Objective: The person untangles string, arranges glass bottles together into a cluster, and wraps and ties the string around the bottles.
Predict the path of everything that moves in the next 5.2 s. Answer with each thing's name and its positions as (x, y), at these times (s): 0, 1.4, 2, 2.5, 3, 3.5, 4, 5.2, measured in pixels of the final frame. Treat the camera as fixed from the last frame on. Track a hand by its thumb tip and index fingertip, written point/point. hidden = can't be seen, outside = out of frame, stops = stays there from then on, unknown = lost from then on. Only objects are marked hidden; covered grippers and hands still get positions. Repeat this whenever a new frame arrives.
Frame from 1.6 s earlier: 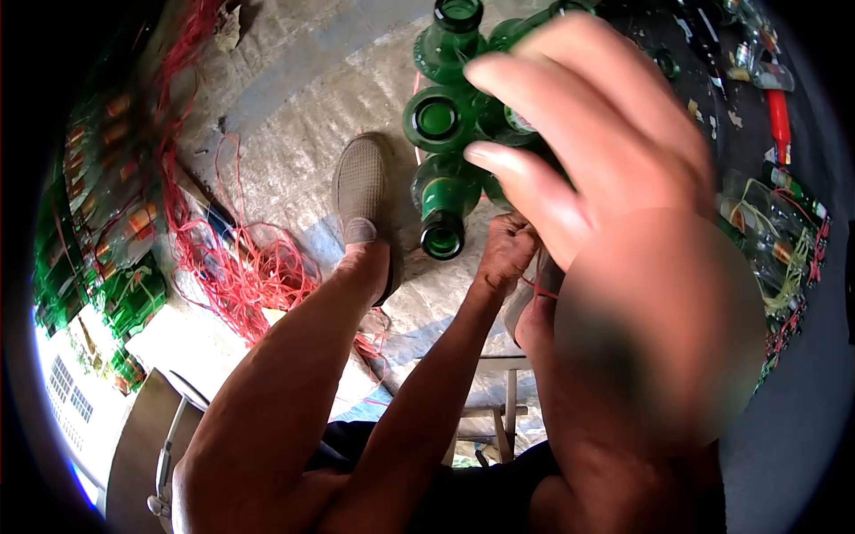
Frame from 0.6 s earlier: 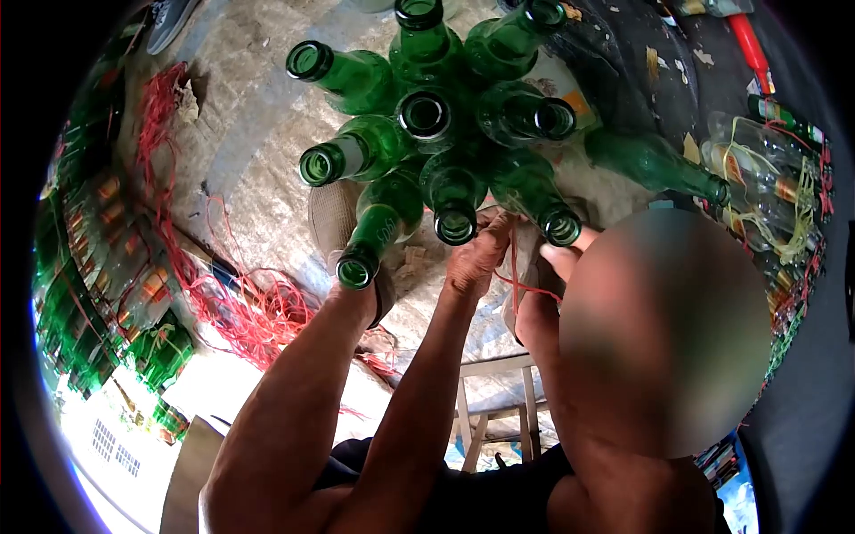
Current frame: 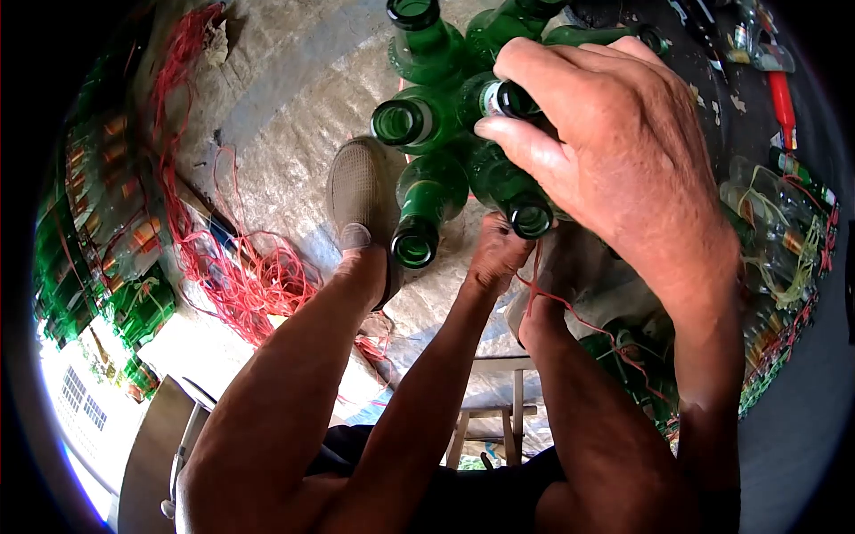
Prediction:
left hand: (543, 219)/(542, 225) (524, 212)/(523, 213) (528, 212)/(523, 216) (542, 225)/(537, 228) (539, 220)/(542, 230) (543, 217)/(549, 228) (546, 217)/(551, 225) (551, 214)/(552, 219)
right hand: (511, 119)/(522, 79) (414, 152)/(394, 115) (441, 124)/(452, 93) (632, 281)/(649, 252) (589, 263)/(614, 212) (619, 219)/(618, 192) (561, 243)/(555, 255) (600, 190)/(587, 188)

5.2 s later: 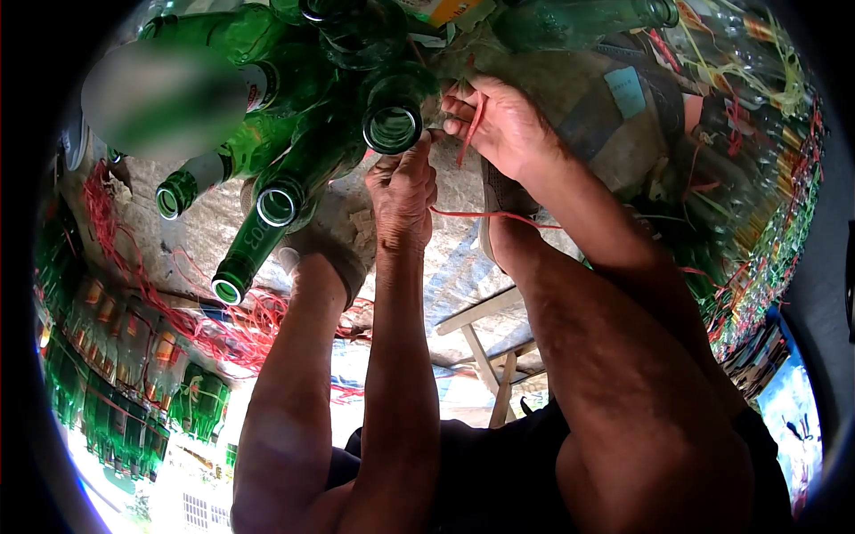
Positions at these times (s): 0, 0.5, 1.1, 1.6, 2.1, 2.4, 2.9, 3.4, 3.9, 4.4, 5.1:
red plastic string: (468, 214) (463, 206) (473, 206) (477, 203) (484, 203) (486, 201) (501, 191) (500, 195) (495, 194) (479, 195) (483, 192)
left hand: (425, 132)/(438, 135) (417, 130)/(425, 131) (415, 131)/(429, 132) (426, 126)/(434, 118) (435, 120)/(446, 108) (435, 118)/(448, 111) (431, 121)/(452, 111) (443, 116)/(433, 115) (438, 118)/(438, 125) (439, 118)/(445, 141) (434, 119)/(434, 135)
right hand: (472, 73)/(458, 80) (460, 52)/(451, 61) (468, 74)/(459, 84) (467, 76)/(463, 86) (461, 88)/(460, 112) (461, 90)/(465, 114) (466, 90)/(471, 113) (460, 103)/(465, 109) (443, 110)/(445, 108) (457, 108)/(447, 108) (441, 114)/(436, 111)

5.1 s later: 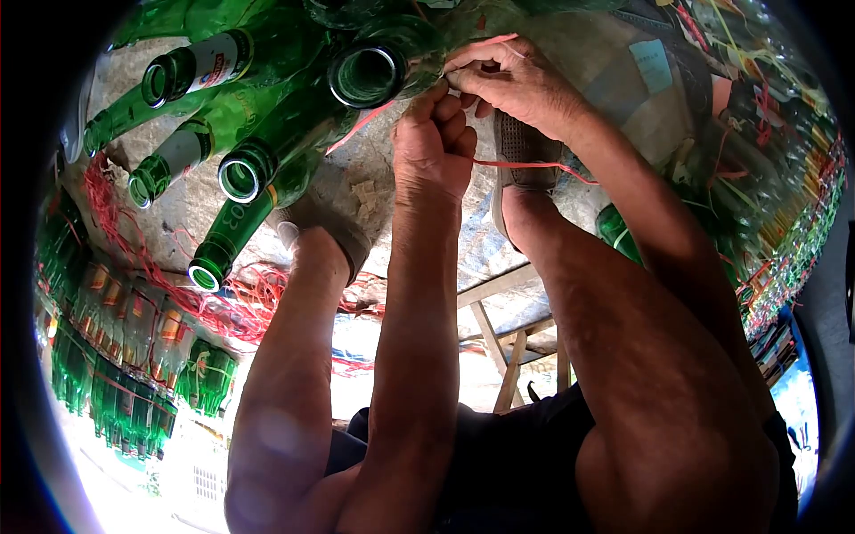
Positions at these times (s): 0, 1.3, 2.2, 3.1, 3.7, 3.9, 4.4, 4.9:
red plastic string: (494, 163) (488, 159) (484, 168) (481, 170) (470, 178) (466, 179) (477, 179) (422, 116)
left hand: (440, 82)/(439, 99) (431, 74)/(436, 88) (439, 79)/(439, 95) (438, 82)/(448, 95) (425, 92)/(428, 104) (422, 96)/(426, 108) (419, 104)/(428, 109) (436, 123)/(445, 130)
right hand: (448, 76)/(442, 73) (452, 73)/(450, 64) (440, 73)/(448, 92) (445, 72)/(449, 89) (443, 55)/(447, 65) (441, 56)/(445, 60) (448, 58)/(444, 69) (507, 174)/(515, 185)

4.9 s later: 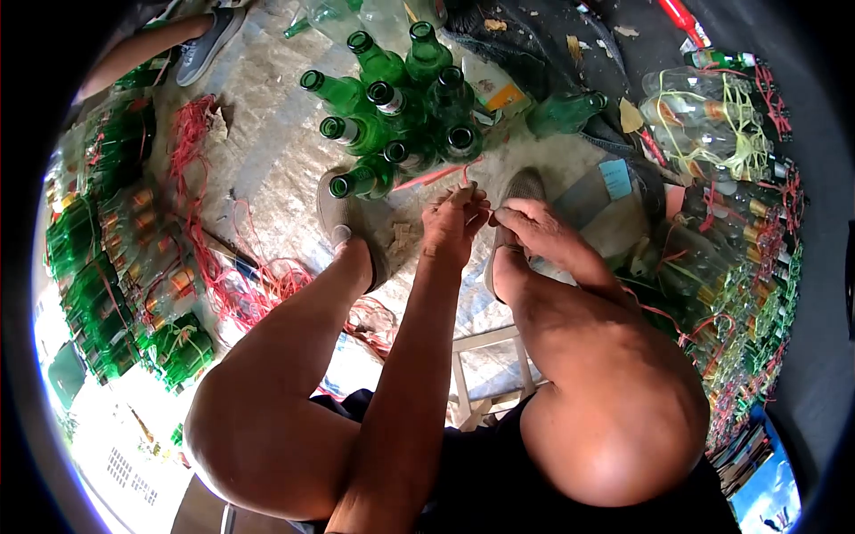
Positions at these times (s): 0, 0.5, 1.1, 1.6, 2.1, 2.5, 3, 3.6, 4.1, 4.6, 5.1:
red plastic string: (465, 174) (486, 230) stops
green glass bottle: (407, 147) (407, 147) (398, 151) (404, 159) (407, 170) (414, 170) (417, 173) stops
green bottle with white neck label: (393, 103) (393, 103) (393, 103) (393, 103) (393, 103) (393, 103) (393, 103) (393, 103) (393, 103) (372, 110) (350, 115)
left hand: (468, 185)/(472, 190) (435, 197)/(413, 185) (418, 154)/(401, 145) (427, 168)/(410, 162) (426, 180)/(413, 168) (426, 182)/(409, 164) (422, 183)/(400, 163) stops
right hand: (499, 216)/(503, 229) (578, 153)/(583, 160) (548, 173)/(546, 179) (551, 176)/(548, 184) (537, 178)/(534, 184) (511, 146)/(513, 146) (361, 54)/(341, 24) (357, 55)/(353, 35) (337, 66)/(349, 34) (365, 98)/(366, 78) (368, 89)/(372, 50)

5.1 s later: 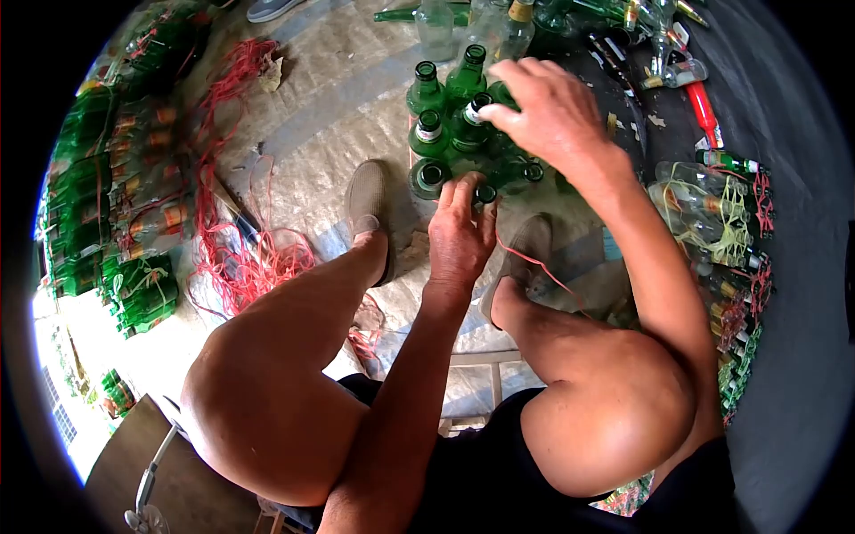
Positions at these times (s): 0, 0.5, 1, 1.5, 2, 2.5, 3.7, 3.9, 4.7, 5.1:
red plastic string: (521, 255) (521, 255) (521, 255) (521, 255) (521, 255) (521, 255) (521, 255) (521, 255) (521, 255) (509, 230)
green glass bottle: (584, 178) (584, 179) (622, 180) (579, 131) (496, 145) (467, 152) (464, 158) (462, 147) (472, 155) (472, 155)
left hand: (492, 201)/(482, 176) (493, 201)/(481, 177) (493, 201)/(480, 179) (494, 203)/(480, 180) (492, 203)/(473, 186) (493, 206)/(475, 188) (490, 207)/(470, 184) (489, 208)/(470, 183) (487, 213)/(466, 185) (506, 245)/(502, 228)
right hand: (489, 106)/(506, 78) (602, 173)/(618, 161) (660, 178)/(681, 187) (661, 130)/(681, 140) (513, 128)/(556, 121) (466, 132)/(492, 107) (455, 157)/(474, 137) (455, 157)/(473, 138) (515, 249)/(523, 236) (516, 249)/(521, 251)

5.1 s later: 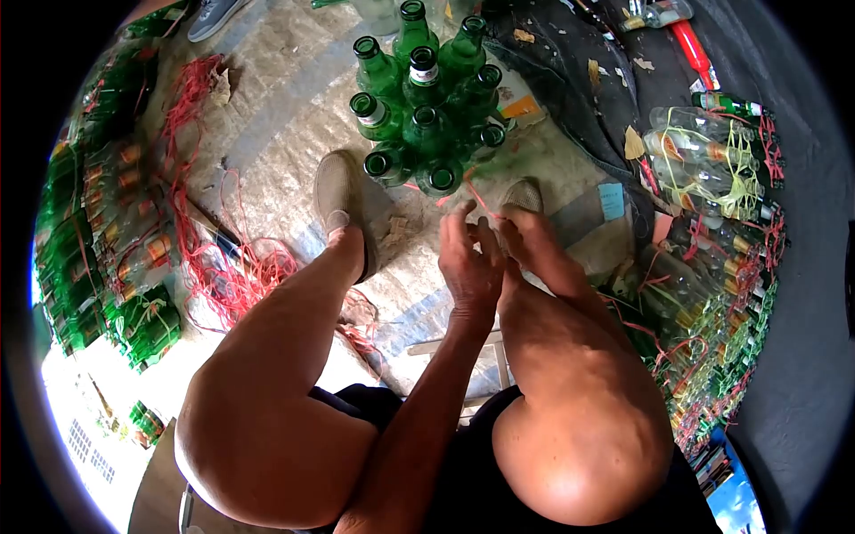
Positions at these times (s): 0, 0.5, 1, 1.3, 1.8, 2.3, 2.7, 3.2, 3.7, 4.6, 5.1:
red plastic string: (484, 207) (501, 175) (602, 244) (584, 208) (489, 120) (513, 164) (523, 180) (519, 205) (612, 310) (675, 334) (317, 131)
left hand: (482, 224)/(474, 207) (500, 186)/(460, 137) (508, 155)/(465, 123) (493, 149)/(466, 118) (491, 147)/(471, 118) (497, 146)/(462, 119) (502, 204)/(484, 154) (523, 219)/(526, 209) (499, 216)/(499, 210) (470, 219)/(486, 200) (400, 225)/(426, 218)
right hand: (498, 224)/(504, 225) (525, 182)/(536, 190) (487, 138)/(498, 134) (481, 110)/(499, 111) (512, 123)/(523, 130) (523, 180)/(523, 180) (528, 193)/(523, 189) (545, 229)/(552, 230) (670, 304)/(679, 309) unknown

